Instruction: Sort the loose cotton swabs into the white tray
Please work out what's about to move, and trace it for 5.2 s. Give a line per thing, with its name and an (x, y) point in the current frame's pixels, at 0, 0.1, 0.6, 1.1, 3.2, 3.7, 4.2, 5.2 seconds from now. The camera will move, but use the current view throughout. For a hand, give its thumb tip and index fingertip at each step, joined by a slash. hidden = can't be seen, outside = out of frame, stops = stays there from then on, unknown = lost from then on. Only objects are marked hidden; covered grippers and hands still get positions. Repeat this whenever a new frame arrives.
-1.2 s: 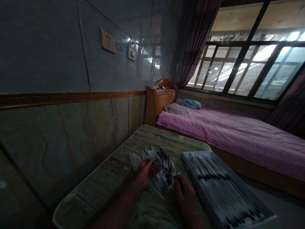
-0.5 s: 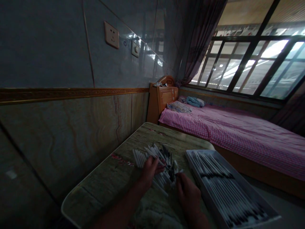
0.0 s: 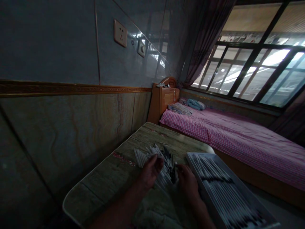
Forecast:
white pen with black tip: (160, 158) (161, 159) (161, 161) (167, 167) stops
left hand: (158, 156)/(157, 157) (159, 157)/(158, 158) (163, 160)/(161, 161) (169, 167)/(166, 165) (172, 169)/(167, 169) (172, 170)/(168, 170) (174, 171)/(169, 171) (174, 172)/(169, 171)
right hand: (179, 169)/(176, 165) (177, 169)/(173, 167) (176, 169)/(174, 171) (178, 175)/(177, 174) (179, 178)/(173, 180) stops

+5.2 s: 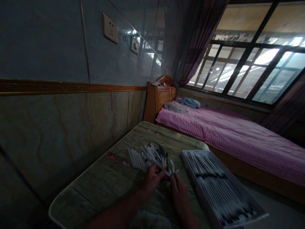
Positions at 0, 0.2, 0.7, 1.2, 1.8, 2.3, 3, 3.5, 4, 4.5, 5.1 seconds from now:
white pen with black tip: (162, 169) (162, 170) (162, 169) (171, 162) (182, 156) (163, 167) (159, 169) (159, 171) (159, 172) (209, 192) (212, 198)
left hand: (168, 170)/(164, 170) (169, 172)/(165, 171) (168, 171)/(163, 170) (172, 168)/(171, 167) (171, 161)/(172, 163) (152, 155)/(150, 154) (151, 155)/(151, 155) (155, 160)/(156, 162) (155, 159)/(155, 161) (153, 160)/(154, 159) (159, 167)/(161, 169)

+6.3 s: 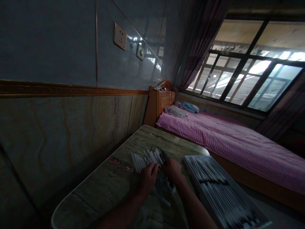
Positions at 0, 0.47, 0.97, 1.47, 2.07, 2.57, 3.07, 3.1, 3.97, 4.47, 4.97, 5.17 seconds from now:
white pen with black tip: hidden hidden hidden (162, 174) (161, 171) (162, 170) (161, 170) (161, 170) (156, 165) (158, 167) (159, 169) (161, 171)
left hand: (158, 165)/(161, 168) (159, 170)/(163, 166) (158, 165)/(158, 167) (162, 168)/(162, 169) (163, 168)/(162, 170) (161, 167)/(159, 169) (160, 166)/(158, 167) (160, 166)/(158, 167) (157, 166)/(157, 165) (158, 166)/(158, 166) (162, 168)/(160, 168) (163, 170)/(162, 170)
right hand: (165, 165)/(165, 166) (172, 174)/(169, 176) (198, 187)/(192, 187) unknown

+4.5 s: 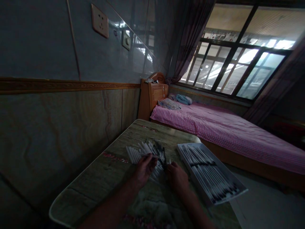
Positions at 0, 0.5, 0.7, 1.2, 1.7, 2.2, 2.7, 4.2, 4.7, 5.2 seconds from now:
white pen with black tip: (152, 156) (153, 158) (155, 160) (156, 160) (155, 160) (156, 161) (156, 162) (157, 164) stops
left hand: (152, 156)/(151, 156) (155, 157)/(154, 157) (157, 158)/(155, 159) (158, 160)/(156, 160) (159, 160)/(157, 161) (159, 161)/(157, 161) (160, 162)/(157, 161) (163, 165)/(160, 165) stops
right hand: (169, 171)/(166, 172) (169, 165)/(167, 166) (168, 165)/(166, 161) unknown

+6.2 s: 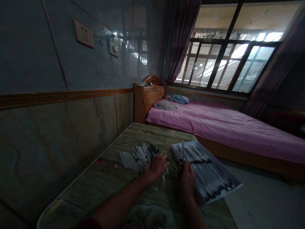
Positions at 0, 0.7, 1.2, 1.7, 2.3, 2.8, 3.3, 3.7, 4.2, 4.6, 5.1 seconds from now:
white pen with black tip: (183, 153) (170, 154) (152, 163) (152, 164) (152, 165) (166, 154) (186, 153) hidden hidden hidden hidden
left hand: (167, 165)/(168, 162) (160, 153)/(159, 148) (140, 155)/(140, 154) (145, 154)/(143, 155) (146, 155)/(145, 156) (142, 153)/(143, 151) (147, 156)/(146, 154) (149, 157)/(148, 157) stops
right hand: (185, 161)/(181, 168) (175, 164)/(171, 163) (161, 172)/(158, 170) (161, 173)/(157, 171) (159, 170)/(157, 176) (171, 162)/(170, 167) (192, 156)/(192, 158) (183, 152)/(183, 148) (180, 155)/(179, 148) (184, 152)/(184, 148) (197, 151)/(196, 147)

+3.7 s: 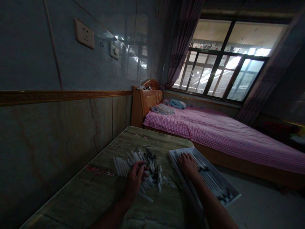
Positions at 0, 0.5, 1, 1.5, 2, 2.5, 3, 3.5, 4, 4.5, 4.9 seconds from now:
white pen barrel: hidden hidden hidden hidden hidden hidden hidden (167, 174) (164, 176) (158, 177) (150, 160)
left hand: (145, 165)/(145, 164) (146, 165)/(146, 165) (145, 166)/(146, 165) (143, 166)/(144, 165) (144, 165)/(144, 165) (147, 171)/(150, 170) (146, 170)/(149, 169) (142, 166)/(144, 164) (146, 170)/(149, 168) (149, 173)/(152, 173) (143, 166)/(147, 166)
right hand: (180, 159)/(181, 154) (177, 162)/(176, 155) (182, 159)/(182, 154) (195, 158)/(194, 154) (213, 174)/(214, 178) outside/(180, 215) unknown

